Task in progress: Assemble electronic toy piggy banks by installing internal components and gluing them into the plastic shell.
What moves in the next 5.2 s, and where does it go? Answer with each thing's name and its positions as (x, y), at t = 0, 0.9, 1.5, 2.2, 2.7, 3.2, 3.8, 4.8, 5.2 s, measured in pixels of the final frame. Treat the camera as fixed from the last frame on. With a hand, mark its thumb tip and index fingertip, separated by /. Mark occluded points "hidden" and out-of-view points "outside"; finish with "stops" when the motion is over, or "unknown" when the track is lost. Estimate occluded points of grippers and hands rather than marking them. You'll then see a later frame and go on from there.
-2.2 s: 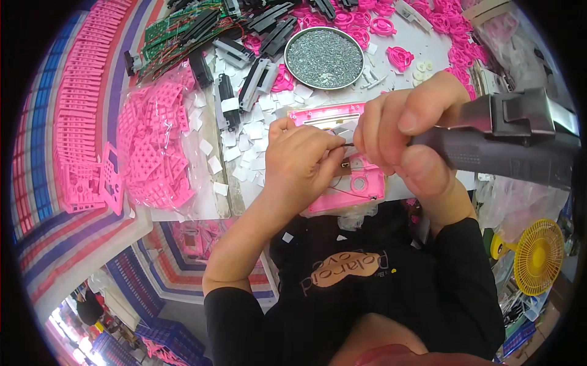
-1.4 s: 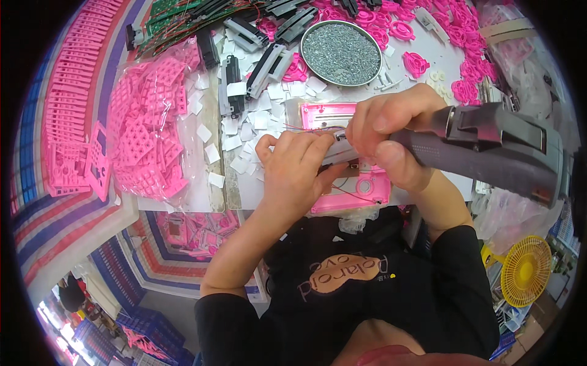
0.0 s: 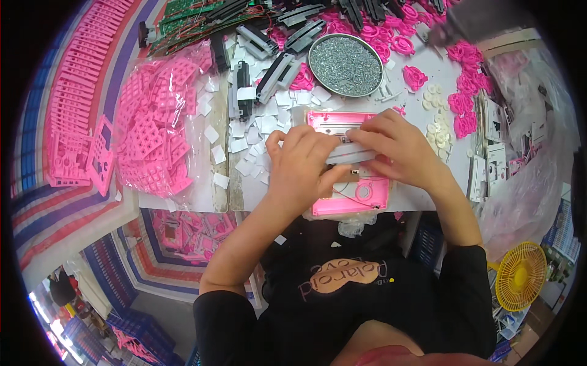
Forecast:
dark gray electric screwdriver: (472, 20) (455, 60) (443, 83) (500, 118) (478, 104) (400, 74) hidden (418, 6) (418, 6)
gray and black roller module: (349, 153) (351, 129) (343, 124) (343, 124) (362, 123) hidden hidden hidden hidden
round pink knob: (414, 78) (414, 78) (414, 78) (414, 78) hidden hidden (380, 143) (363, 169) (363, 169)
pink piggy bank panel with cutouts: (101, 156) (101, 156) (101, 156) (101, 156) (101, 156) (101, 156) (101, 156) (95, 165) (91, 144)
left hand: (344, 171)/(335, 136) (337, 162)/(334, 125) (345, 65)/(341, 65) (360, 139)/(362, 134) (364, 132)/(358, 119) (363, 132)/(361, 114) (250, 247)/(250, 216) (86, 150)/(83, 145) (73, 130)/(74, 125)
right hand: (370, 163)/(352, 129) (364, 140)/(367, 126) (398, 120)/(394, 71) (468, 123)/(462, 81) (417, 92)/(425, 72) (357, 101)/(362, 75) (396, 134)/(398, 129) (506, 309)/(497, 299) (505, 309)/(495, 304)

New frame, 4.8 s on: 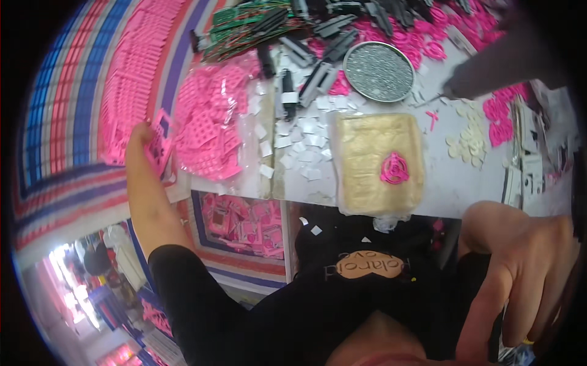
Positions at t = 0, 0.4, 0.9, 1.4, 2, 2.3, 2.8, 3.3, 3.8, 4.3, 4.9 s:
pink piggy bank panel with cutouts: (158, 142) (156, 123) (183, 149) (327, 164) (337, 149) (379, 142) (387, 130) (388, 146) (377, 144) (380, 151) (362, 155)
Hello Kitty printed card: hidden hidden hidden hidden hidden (509, 141) (348, 144) (362, 196) (331, 147) (349, 157) (341, 156)
left hand: (150, 128)/(147, 124) (139, 110)/(139, 106) (158, 107)/(158, 97) (277, 173)/(279, 147) (297, 162)/(291, 138) (328, 147)/(346, 136) (333, 145)/(332, 128) (357, 156)/(382, 127) (302, 140)/(287, 85) (355, 170)/(307, 114) (354, 168)/(296, 114)
right hand: (493, 328)/(487, 313) (493, 329)/(484, 318) (563, 214)/(556, 206) (523, 90)/(525, 85) (534, 122)/(539, 118) (544, 155)/(537, 140) (400, 138)/(387, 120) (380, 161)/(365, 137) (398, 128)/(367, 134) (389, 158)/(372, 141) (361, 183)/(362, 132)

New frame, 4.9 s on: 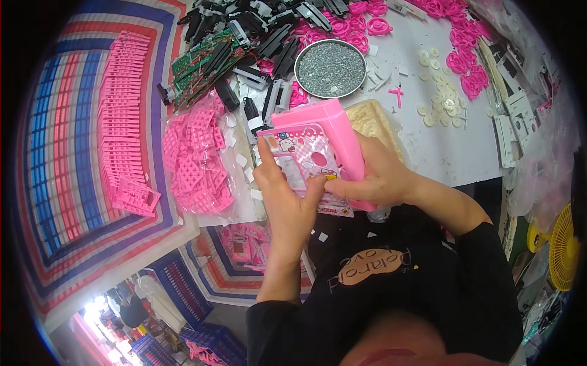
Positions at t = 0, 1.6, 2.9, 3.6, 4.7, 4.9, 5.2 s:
pink piggy bank panel with cutouts: (321, 160) (296, 155) (355, 153) (356, 150) (345, 154) (343, 154) (347, 153)
left hand: (324, 173)/(256, 143) (234, 162)/(254, 148) (332, 212)/(343, 190) (356, 191)/(362, 166) (360, 183)/(363, 164) (358, 184)/(361, 165) (343, 111)/(339, 102)
right hand: (332, 187)/(318, 137) (344, 169)/(334, 147) (391, 161)/(374, 128) (422, 110)/(420, 101) (374, 153)/(373, 144) (375, 152)/(373, 142) (377, 153)/(376, 138)

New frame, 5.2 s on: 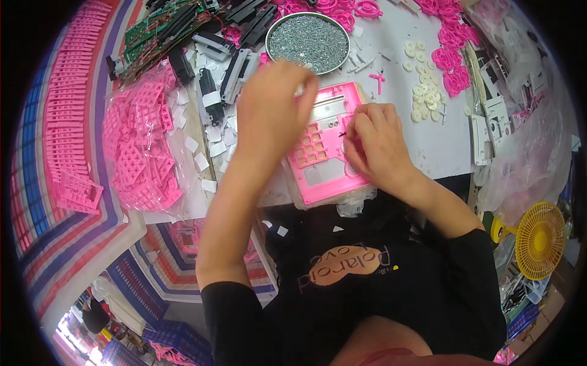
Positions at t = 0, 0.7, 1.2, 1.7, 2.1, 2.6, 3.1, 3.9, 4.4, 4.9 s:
dark gray electric screwdriver: hidden (451, 18) (492, 138) (430, 147) (465, 68) (468, 18) (490, 26) hidden hidden outside
pink keypad button sheet: hidden hidden hidden hidden hidden hidden hidden (212, 121) (217, 125) (259, 137)
pink keypad button sheet: hidden hidden hidden hidden hidden hidden hidden (212, 131) (223, 136) (225, 138)
left hand: (317, 92)/(313, 82) (338, 128)/(333, 122) (345, 161)/(342, 155) (342, 169)/(334, 152) (307, 152)/(309, 129) (159, 112)/(145, 110) (170, 127)/(166, 128) (182, 146)/(192, 140) (224, 155)/(212, 141) (245, 150)/(234, 143)
right hand: (350, 141)/(351, 126) (402, 26)/outside (385, 161)/(393, 110) (340, 158)/(348, 144) (400, 94)/(391, 54) (415, 24)/outside (450, 41)/(462, 12) (290, 137)/(268, 112) (225, 130)/(214, 110) (263, 125)/(245, 100)

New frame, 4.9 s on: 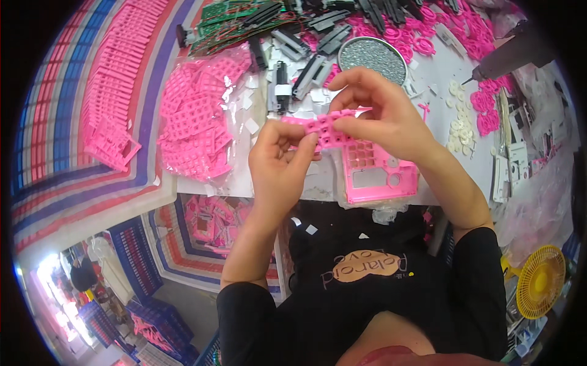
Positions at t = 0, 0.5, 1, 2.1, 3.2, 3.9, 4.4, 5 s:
pink keypad button sheet: (331, 130) (362, 158) hidden hidden hidden hidden (376, 152) (376, 152)
brown and green circuit board with wires: hidden hidden hidden (239, 10) (309, 151) (301, 167) (325, 174) (349, 176)
left hand: (313, 139)/(305, 130) (326, 168)/(328, 163) (297, 146)/(296, 136) (209, 0)/outside (302, 166)/(289, 128) (306, 173)/(301, 133) (329, 185)/(323, 132) (347, 182)/(354, 166)
right hand: (340, 120)/(330, 95) (362, 145)/(361, 136) (359, 203)/(350, 149) (356, 210)/(349, 152) (330, 144)/(325, 134) (320, 126)/(320, 136) (365, 139)/(349, 147) (408, 186)/(407, 198)

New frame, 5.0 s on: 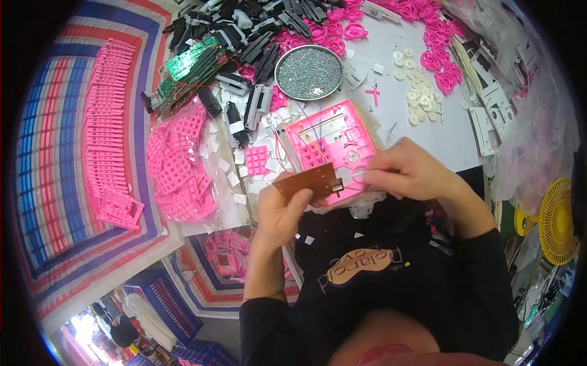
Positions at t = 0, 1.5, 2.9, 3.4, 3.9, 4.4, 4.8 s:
dark gray electric screwdriver: outside outside outside outside outside (404, 67) (410, 105)
brown and green circuit board with wires: (307, 184) (325, 159) (321, 156) (320, 157) (321, 157) (325, 155) (323, 153)
left hand: (306, 190)/(314, 173) (311, 191)/(304, 180) (328, 73)/(326, 68) (310, 58)/(299, 67) (324, 171)/(319, 171) (327, 172)/(326, 168) (329, 171)/(325, 168)
right hand: (364, 176)/(373, 187) (326, 146)/(313, 138) (336, 193)/(327, 160) (333, 192)/(326, 160) (397, 96)/(376, 74) (326, 129)/(301, 98) (329, 153)/(315, 129)

